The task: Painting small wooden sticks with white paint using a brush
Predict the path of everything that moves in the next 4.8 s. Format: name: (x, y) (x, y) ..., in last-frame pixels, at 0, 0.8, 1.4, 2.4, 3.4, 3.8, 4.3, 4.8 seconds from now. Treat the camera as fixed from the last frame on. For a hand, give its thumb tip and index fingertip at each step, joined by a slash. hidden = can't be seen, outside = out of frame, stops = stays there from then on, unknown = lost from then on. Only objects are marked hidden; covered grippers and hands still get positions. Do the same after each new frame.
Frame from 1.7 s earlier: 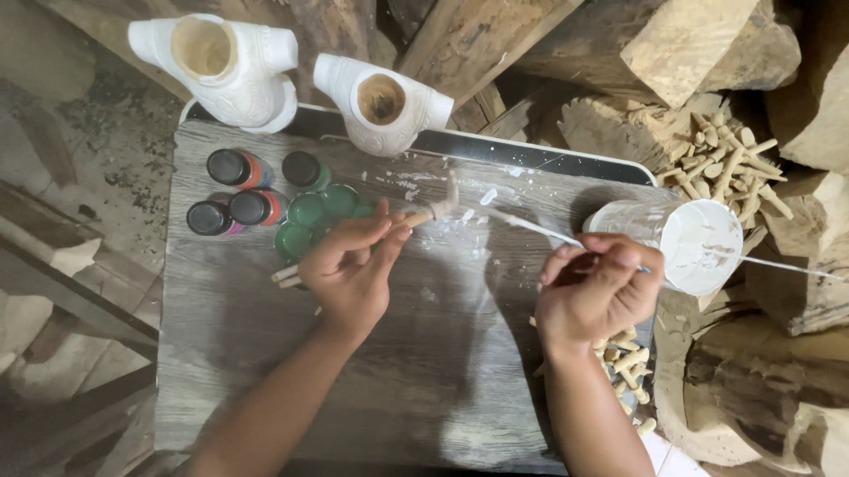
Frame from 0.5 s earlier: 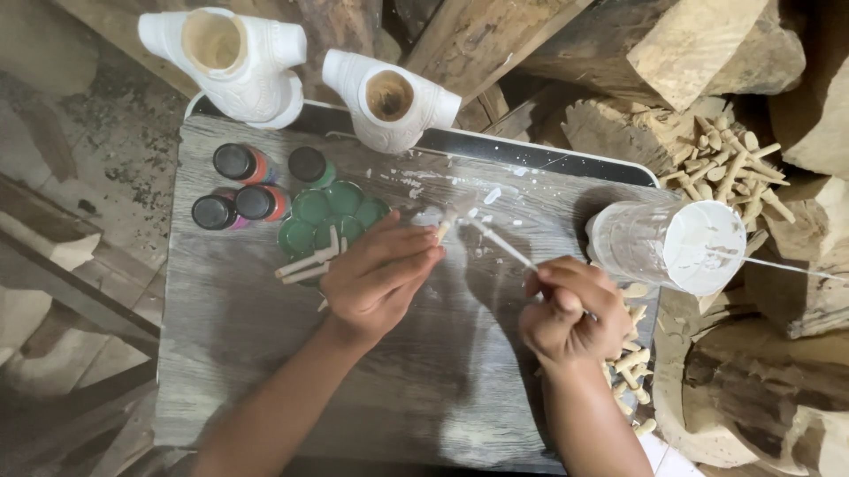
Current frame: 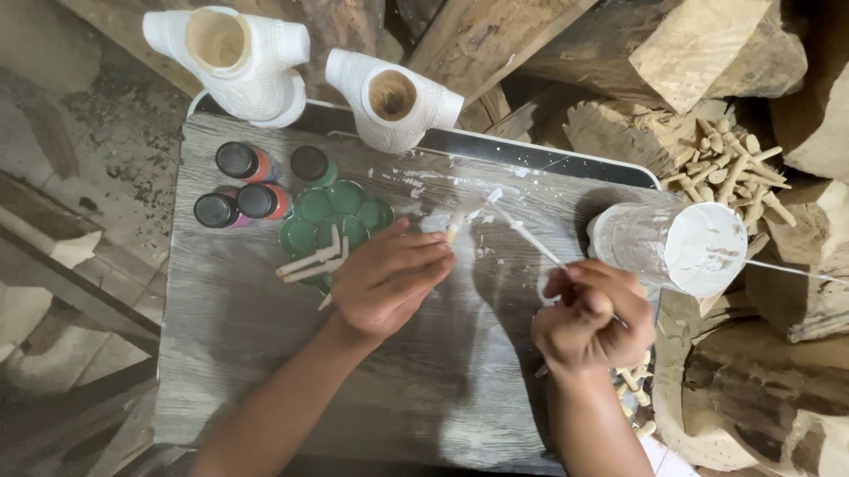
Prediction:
small bent wooden stick: (455, 225) (452, 225) (455, 224) (455, 222) (454, 216) (436, 220) (431, 223) (423, 224)
thin paintbrush with blue end: (547, 252) (537, 267) (549, 256) (557, 254) (571, 257) (572, 248) (576, 262) (558, 261)
left hand: (450, 262)/(455, 270) (452, 259)/(456, 267) (455, 260)/(459, 267) (456, 259)/(457, 269) (435, 244)/(433, 244) (406, 229)/(395, 213) (395, 224)/(383, 206) (380, 214)/(376, 198)
right hand: (602, 307)/(572, 281) (581, 310)/(560, 288) (605, 300)/(574, 280) (618, 299)/(582, 276) (630, 297)/(588, 273) (656, 285)/(600, 269) (670, 288)/(613, 276) (667, 277)/(613, 272)

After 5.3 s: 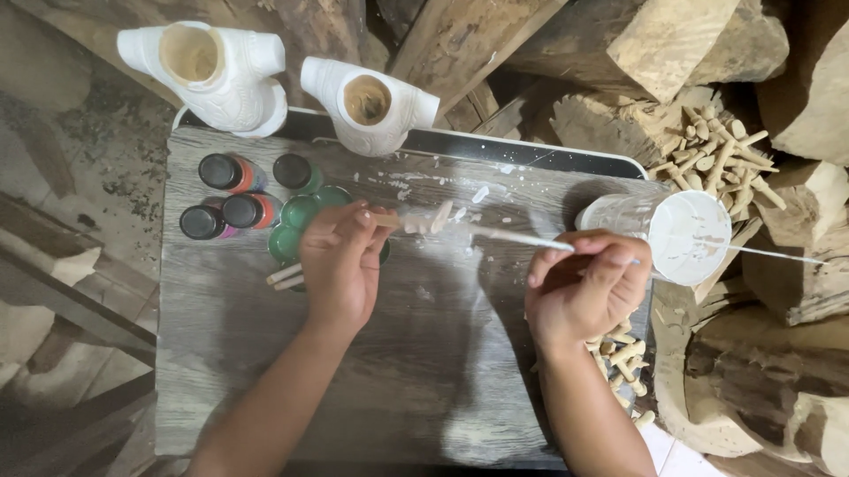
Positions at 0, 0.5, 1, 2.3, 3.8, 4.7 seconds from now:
small bent wooden stick: (411, 221) (418, 209) (421, 204) (425, 206) (429, 210) (430, 214)
thin paintbrush with blue end: (544, 242) (540, 254) (526, 253) (501, 259) (503, 273) (510, 267)
left hand: (369, 216)/(366, 203) (397, 234)/(375, 223) (407, 241)/(393, 232) (418, 246)/(401, 231) (424, 246)/(408, 238) (422, 247)/(413, 248)
right hand: (636, 257)/(589, 252) (642, 283)/(593, 274) (614, 279)/(567, 270) (592, 294)/(549, 279) (577, 326)/(536, 300) (593, 310)/(550, 293)

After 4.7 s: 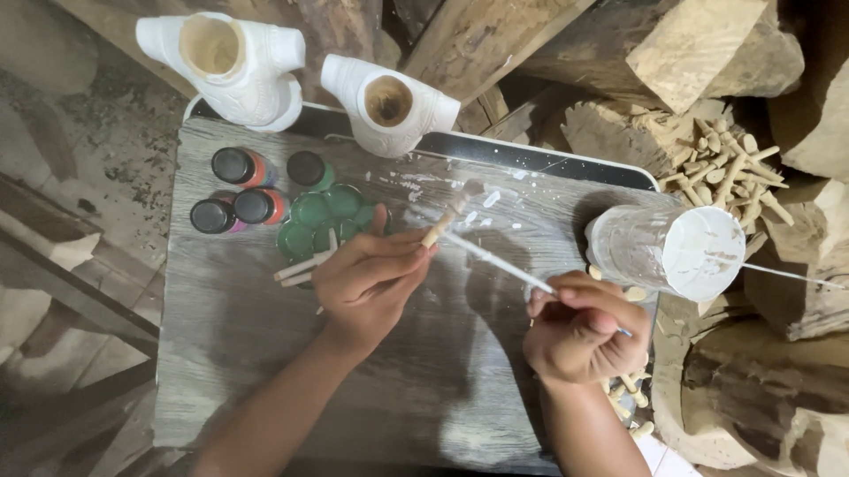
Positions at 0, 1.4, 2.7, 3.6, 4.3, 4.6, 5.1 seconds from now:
thin paintbrush with blue end: (524, 276) (551, 265) (526, 285) (538, 287) (539, 291) (548, 281) (546, 276)
right hand: (609, 324)/(564, 304) (621, 312)/(599, 297) (606, 335)/(577, 312) (598, 353)/(579, 320) (615, 336)/(587, 317) (617, 337)/(594, 310) (628, 330)/(580, 304)

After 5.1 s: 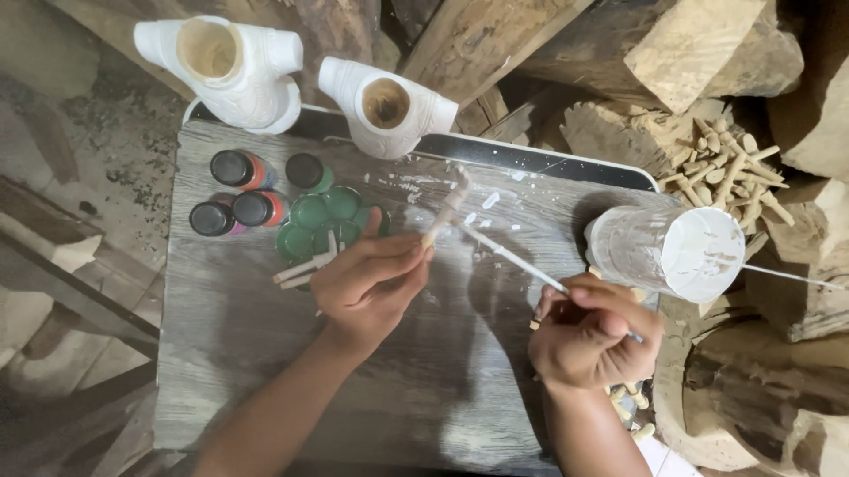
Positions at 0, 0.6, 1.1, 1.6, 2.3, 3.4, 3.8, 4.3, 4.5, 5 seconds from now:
small bent wooden stick: (446, 212) (448, 211) (446, 210) (444, 209) (453, 221) (458, 226) stops
thin paintbrush with blue end: (544, 277) (533, 280) (542, 268) (545, 256) (570, 242) (565, 210) (630, 211) (847, 265) (734, 242) (796, 237)
right hand: (626, 331)/(578, 305) (615, 321)/(565, 303) (634, 307)/(579, 292) (622, 288)/(576, 276) (660, 267)/(616, 258) (653, 228)/(620, 218) (726, 219)/(688, 209) outside (758, 232)/(712, 245) outside/(811, 224)

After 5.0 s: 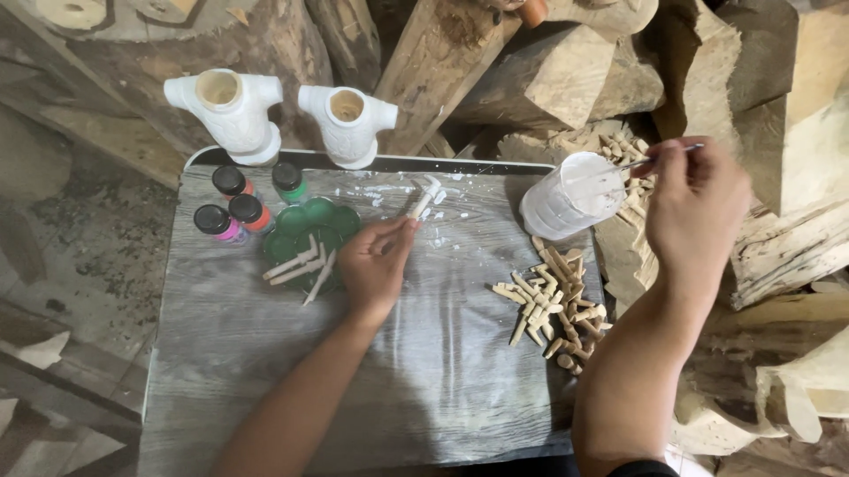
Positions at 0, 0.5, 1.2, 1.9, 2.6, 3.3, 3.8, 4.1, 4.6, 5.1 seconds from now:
thin paintbrush with blue end: (643, 162) (680, 155) (489, 180) (482, 190) (485, 199) (485, 199) (480, 219) stops
right hand: (672, 143)/(649, 151) (719, 137)/(688, 148) (541, 159)/(518, 167) (532, 172)/(510, 178) (539, 187)/(517, 190) (532, 191)/(510, 194) (518, 221)/(495, 222) (520, 219)/(500, 218) stops

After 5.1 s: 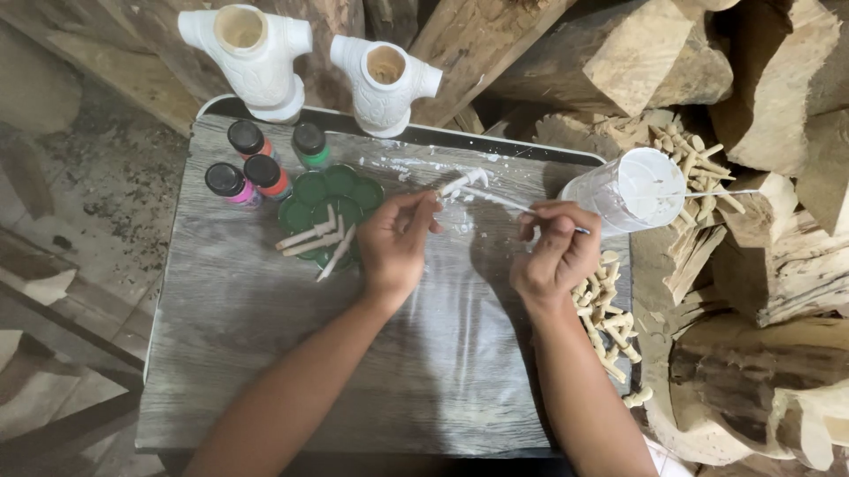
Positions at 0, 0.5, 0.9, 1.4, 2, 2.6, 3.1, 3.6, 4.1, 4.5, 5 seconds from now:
thin paintbrush with blue end: (525, 209) (520, 207) (535, 197) (530, 195) (542, 192) (533, 205) (529, 213) (520, 218) (526, 220) (533, 210) (524, 210)
right hand: (571, 220)/(545, 215) (572, 215)/(543, 212) (591, 205)/(564, 203) (587, 193)/(558, 193) (596, 186)/(567, 186) (580, 214)/(553, 209) (577, 222)/(551, 219) (560, 235)/(535, 229) (568, 237)/(541, 231) (583, 221)/(554, 219) (566, 219)/(541, 217)

